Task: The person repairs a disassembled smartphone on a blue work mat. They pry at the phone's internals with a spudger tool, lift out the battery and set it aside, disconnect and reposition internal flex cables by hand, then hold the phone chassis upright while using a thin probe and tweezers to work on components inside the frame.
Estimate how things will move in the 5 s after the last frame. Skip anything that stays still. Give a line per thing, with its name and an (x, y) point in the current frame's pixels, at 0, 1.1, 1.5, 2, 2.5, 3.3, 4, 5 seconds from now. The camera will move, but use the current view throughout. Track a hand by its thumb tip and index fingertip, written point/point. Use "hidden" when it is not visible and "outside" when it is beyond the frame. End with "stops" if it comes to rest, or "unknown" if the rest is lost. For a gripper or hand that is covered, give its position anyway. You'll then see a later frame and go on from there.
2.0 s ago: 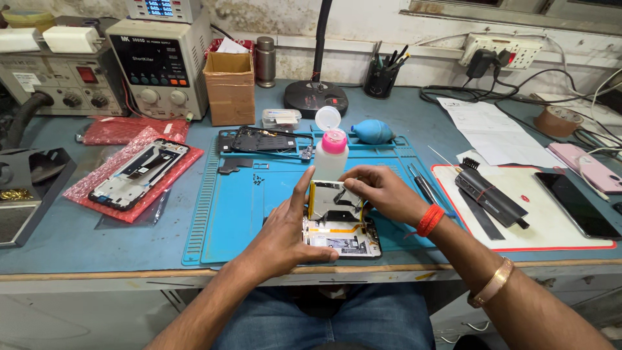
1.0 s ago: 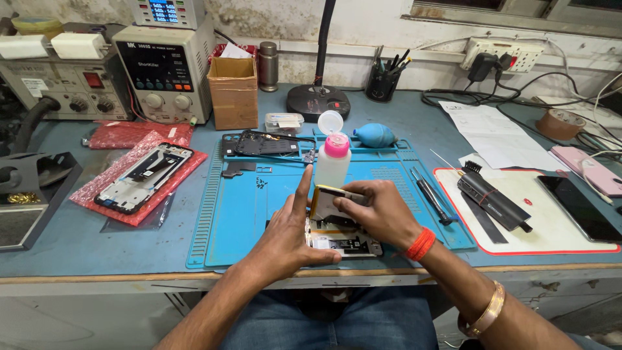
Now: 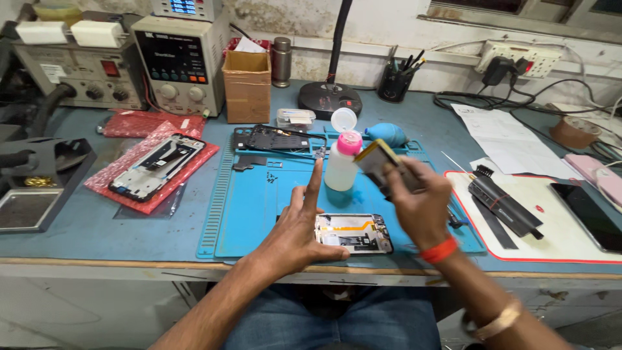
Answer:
phone battery with yellow edges: (385, 168) (387, 201) (375, 212) (360, 189) (344, 172) (353, 180) (369, 198) (385, 207)
small black flex cable: hidden (387, 216) (374, 218) (356, 199) (341, 182) (352, 187) (373, 208) (379, 227)
left hand: (345, 258)/(314, 160) (357, 223)/(344, 178) (355, 220)/(353, 203) (335, 198)/(335, 186) (322, 184)/(320, 171) (331, 191)/(328, 180) (353, 213)/(347, 195) (367, 226)/(362, 200)
right hand: (381, 173)/(384, 167) (397, 199)/(374, 201) (398, 200)/(363, 208) (414, 189)/(372, 196) (397, 208)/(394, 194) (397, 213)/(391, 203) (374, 240)/(390, 222) (388, 234)/(386, 241)

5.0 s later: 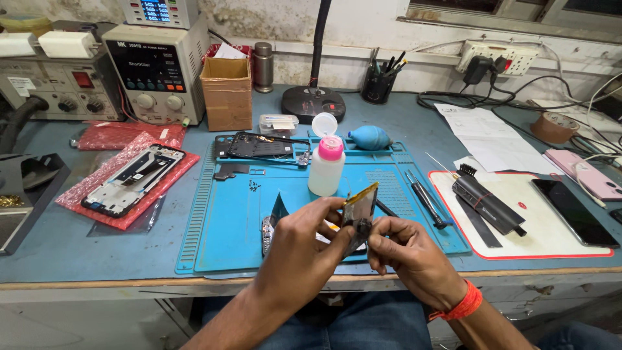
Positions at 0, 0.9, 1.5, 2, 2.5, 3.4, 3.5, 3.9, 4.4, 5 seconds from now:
phone battery with yellow edges: (359, 218) (310, 183) (275, 185) (236, 222) (234, 233) stops
small black flex cable: (365, 230) (416, 205) (414, 205) (389, 216) (365, 216) (342, 228) (342, 228) (341, 218) stops
left hand: (352, 231)/(346, 205) (300, 187)/(297, 173) (264, 181)/(265, 167) (227, 213)/(228, 193) (292, 199)/(283, 179) (338, 233)/(348, 223) (336, 232)/(344, 226) (329, 216)/(335, 215) (335, 223)/(340, 215) (336, 223)/(340, 219)
right hand: (375, 237)/(373, 244) (438, 202)/(438, 209) (444, 193)/(418, 207) (418, 205)/(397, 219) (386, 211)/(360, 218) (356, 216)/(344, 229) (356, 216)/(345, 230) (360, 213)/(352, 226) (353, 216)/(346, 232) (349, 221)/(340, 232)

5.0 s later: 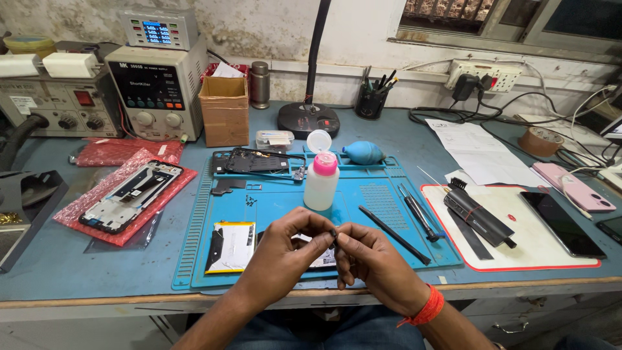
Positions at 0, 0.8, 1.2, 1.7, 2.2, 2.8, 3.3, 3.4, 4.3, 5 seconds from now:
left hand: (331, 236)/(335, 233) (332, 237)/(335, 228) (334, 240)/(338, 223) (331, 237)/(331, 227) (321, 223)/(336, 250) (329, 230)/(332, 245) (324, 227)/(332, 237) (327, 227)/(335, 240) (330, 232)/(337, 240) (321, 227)/(331, 235)
right hand: (344, 234)/(335, 245) (344, 233)/(330, 237) (347, 233)/(328, 235) (349, 228)/(337, 235) (350, 227)/(332, 229) (337, 239)/(329, 238) (340, 238)/(333, 238) (338, 239)/(331, 237) (332, 246)/(322, 228) (329, 249)/(321, 218)

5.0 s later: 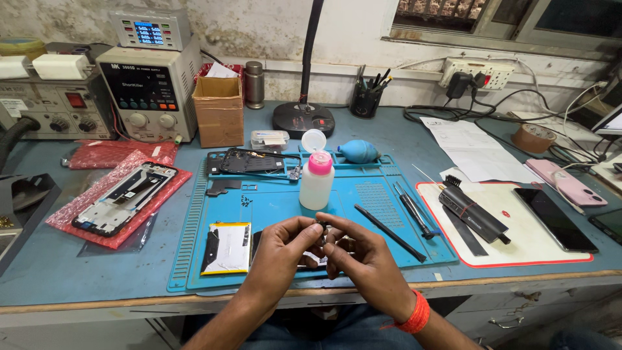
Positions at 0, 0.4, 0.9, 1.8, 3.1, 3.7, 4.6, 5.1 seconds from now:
small black flex cable: (324, 231) (323, 228) (325, 233) (331, 227) (338, 236) (341, 232) hidden hidden
left hand: (317, 227)/(328, 234) (318, 226)/(329, 233) (321, 231)/(330, 232) (322, 229)/(340, 234) (336, 249)/(342, 217) (277, 199)/(273, 201) (219, 160)/(242, 198) (273, 192)/(280, 193)
right hand: (325, 249)/(317, 217) (324, 249)/(319, 213) (329, 245)/(321, 220) (342, 232)/(327, 222) (350, 236)/(325, 231) (351, 226)/(330, 209) (379, 206)/(372, 217) (387, 199)/(362, 201)

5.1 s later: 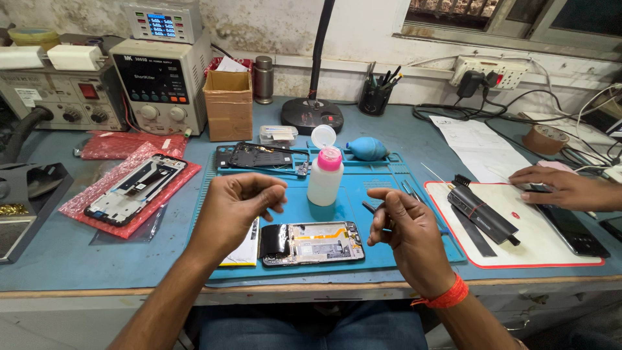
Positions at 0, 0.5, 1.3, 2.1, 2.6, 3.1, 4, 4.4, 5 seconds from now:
left hand: (281, 187)/(287, 188) (262, 174)/(275, 186) (252, 172)/(264, 186) (265, 176)/(278, 198) (265, 189)/(273, 177) (209, 154)/(232, 181) (253, 181)/(253, 199) (250, 194)/(256, 179) (233, 188)/(238, 180)
right hand: (395, 196)/(370, 198) (397, 192)/(371, 201) (397, 193)/(371, 202) (394, 194)/(369, 203) (372, 208)/(365, 205) stops

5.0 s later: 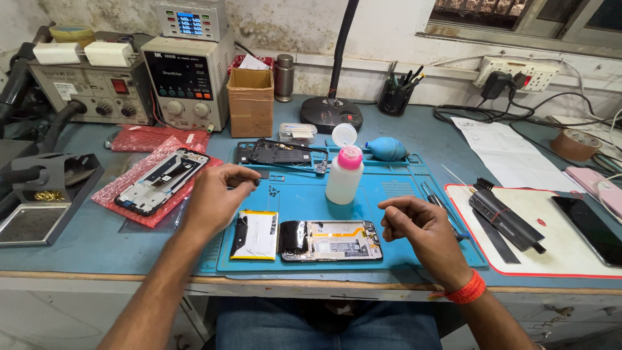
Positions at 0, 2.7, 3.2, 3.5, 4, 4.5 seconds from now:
right hand: (391, 211)/(380, 209) (380, 219)/(368, 218) (378, 219)/(366, 220) (378, 219)/(367, 219) (387, 211)/(382, 225) (378, 227)/(373, 220)

